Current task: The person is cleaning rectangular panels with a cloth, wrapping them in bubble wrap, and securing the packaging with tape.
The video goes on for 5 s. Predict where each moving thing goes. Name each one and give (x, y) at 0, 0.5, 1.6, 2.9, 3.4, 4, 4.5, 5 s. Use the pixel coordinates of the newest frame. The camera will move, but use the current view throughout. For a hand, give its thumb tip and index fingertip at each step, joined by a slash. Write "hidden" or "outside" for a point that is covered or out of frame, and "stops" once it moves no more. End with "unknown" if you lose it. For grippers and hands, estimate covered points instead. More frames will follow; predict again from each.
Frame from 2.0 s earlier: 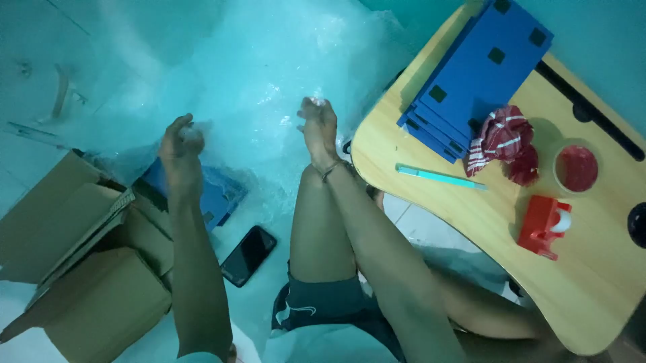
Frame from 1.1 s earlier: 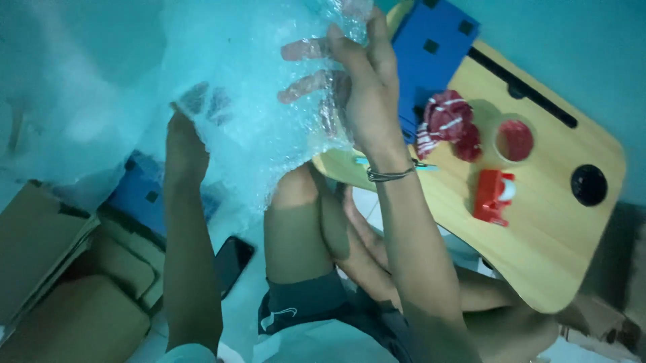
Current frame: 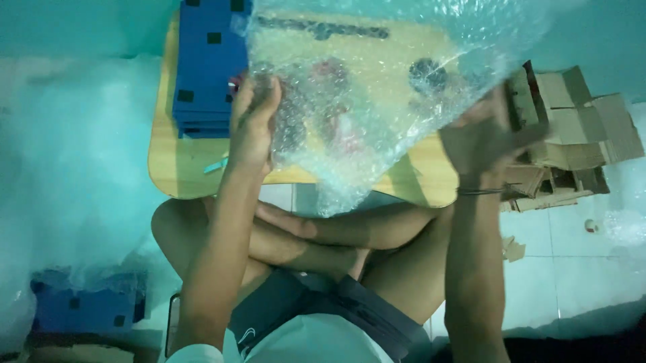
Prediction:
clear bubble wrap sheet: (368, 86) (387, 93) (397, 117) (392, 113) (393, 113) (400, 115) stops
left hand: (273, 79)/(278, 75) (293, 84)/(294, 65) (339, 117)/(325, 76) (329, 141)/(322, 94) (328, 141)/(322, 93) (334, 143)/(327, 102) (325, 122)/(334, 102) (327, 151)/(345, 107)
right hand: (557, 110)/(524, 30) (443, 138)/(480, 75) (465, 148)/(497, 107) (416, 109)/(430, 61) (450, 76)/(448, 70) (435, 89)/(437, 75) (411, 124)/(430, 85) (408, 125)/(428, 84)

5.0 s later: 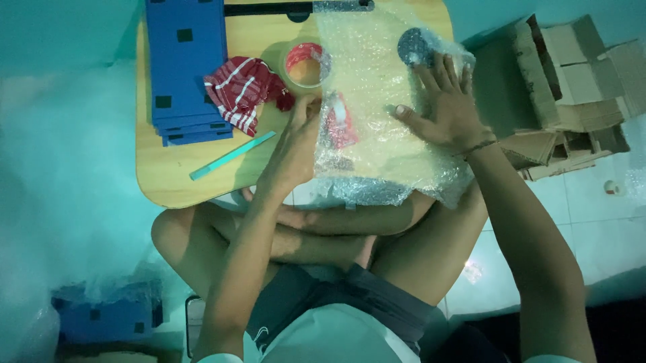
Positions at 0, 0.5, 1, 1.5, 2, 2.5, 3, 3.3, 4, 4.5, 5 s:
clear bubble wrap sheet: (391, 106) (391, 104) (386, 103) (384, 101) (369, 92) (388, 98) (398, 107) (396, 105) (405, 112) (407, 114) (401, 114)
red tape dispenser: (338, 122) (319, 129) (288, 133) (284, 135) (284, 136) (276, 140) (287, 147) stops
left hand: (315, 152)/(329, 103) (315, 155)/(313, 106) (296, 165)/(284, 107) (292, 165)/(282, 105) (292, 169)/(283, 107) (282, 174)/(275, 105) (382, 170)/(386, 142) (380, 164)/(376, 136) (374, 168)/(370, 136) (372, 172)/(371, 138) (366, 171)/(382, 124)
right hand: (399, 114)/(419, 64) (400, 113)/(420, 63) (399, 112)/(414, 58) (344, 139)/(343, 130) (288, 157)/(309, 145) (368, 110)/(359, 81) (511, 44)/(496, 49) (466, 111)/(473, 102) (490, 145)/(489, 125) (485, 155)/(504, 135) (404, 116)/(408, 89)

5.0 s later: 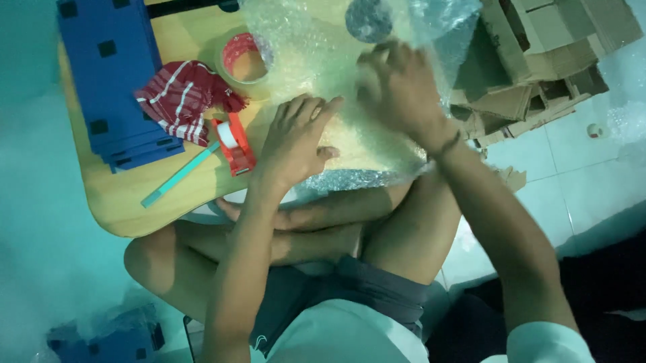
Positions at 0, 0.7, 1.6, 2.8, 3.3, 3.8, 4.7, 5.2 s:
clear bubble wrap sheet: (358, 86) (357, 85) (363, 78) (348, 79) stops
left hand: (333, 151)/(339, 99) (332, 154)/(339, 100) (328, 23)/outside (359, 72)/(341, 34) (355, 78)/(341, 39) (366, 83)/(351, 38) (365, 120)/(350, 76) (361, 130)/(341, 89)
right hand: (363, 87)/(362, 58) (399, 12)/outside (356, 62)/(369, 24) (365, 49)/outside (366, 67)/(372, 19) (365, 92)/(375, 41) (369, 128)/(368, 79) (380, 139)/(381, 81)

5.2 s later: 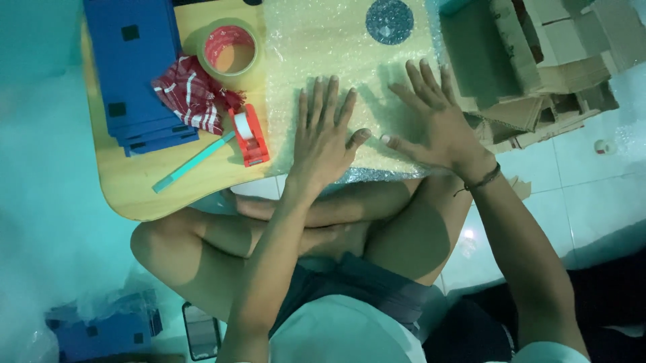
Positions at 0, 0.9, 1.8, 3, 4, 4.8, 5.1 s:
clear bubble wrap sheet: (355, 81) (356, 80) (332, 70) stops
blue-backed mirror panel: (132, 46) (132, 46) (132, 46) (54, 46) (85, 44) (12, 64) outside
left hand: (369, 133)/(350, 90) (366, 132)/(344, 95) (350, 201)/(332, 156) (96, 136)/(49, 122) (89, 132)/(34, 123) (129, 129)/(8, 126) (133, 131)/(5, 128)
right hand: (387, 142)/(391, 85) (375, 160)/(383, 98) (368, 171)/(384, 88) (63, 70)/(38, 32) outside outside outside

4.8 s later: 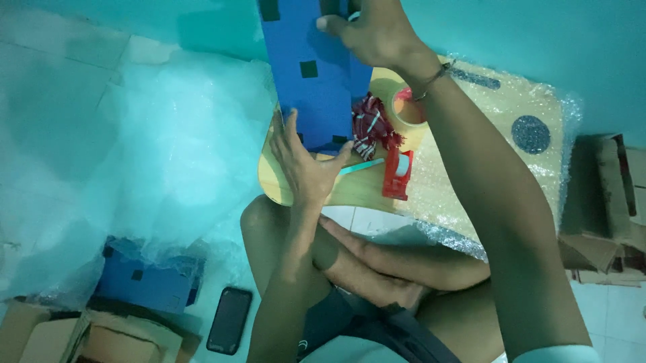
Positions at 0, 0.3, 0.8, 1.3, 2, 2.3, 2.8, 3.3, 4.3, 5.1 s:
blue-backed mirror panel: (308, 69) (310, 66) (331, 75) (345, 84) (429, 112) (467, 139) (558, 204) (525, 201) (487, 198) (496, 195)
left hand: (350, 145)/(294, 110) (362, 150)/(300, 112) (362, 154)/(326, 131) (361, 156)/(336, 125) (401, 193)/(397, 137) (423, 222)/(431, 157) (472, 243)/(491, 203) (453, 172)/(472, 194) (460, 210)/(457, 171) (457, 207)/(447, 166)
right hand: (326, 22)/(334, 1) (323, 16)/(333, 1) (362, 34)/(374, 27) (388, 53)/(399, 42) (498, 97)/(521, 71) (554, 135)/(557, 102) outside/(631, 167) (638, 212)/(604, 230) (525, 260)/(548, 244) (517, 242)/(560, 192)

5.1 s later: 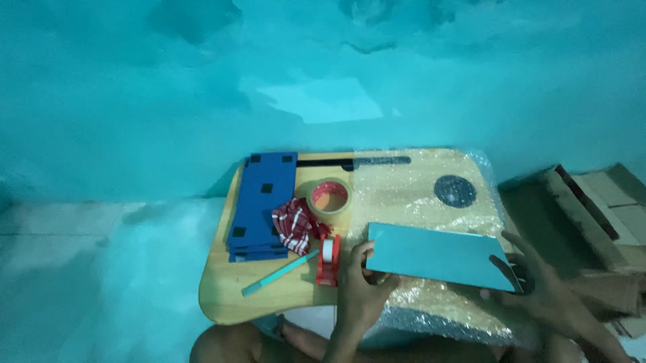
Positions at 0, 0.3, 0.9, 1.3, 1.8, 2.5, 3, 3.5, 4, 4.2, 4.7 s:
blue-backed mirror panel: (440, 256) (437, 254) (433, 254) (435, 253) (437, 256) (442, 257) (444, 262) (439, 265) (432, 265) stops
left hand: (395, 282)/(373, 244) (393, 278)/(376, 242) (398, 269)/(373, 243) (396, 271)/(376, 243) (403, 273)/(372, 243) (406, 292)/(378, 253) (411, 294)/(384, 258) (404, 294)/(376, 260) (398, 298)/(371, 262) stops
right hand: (486, 300)/(504, 234) (494, 305)/(508, 235) (500, 302)/(509, 232) (491, 297)/(507, 230) (498, 307)/(508, 237) (504, 312)/(502, 255) (513, 310)/(509, 250) (504, 315)/(506, 255) (492, 313)/(495, 258) (488, 313)/(491, 260) (488, 312)/(495, 279)

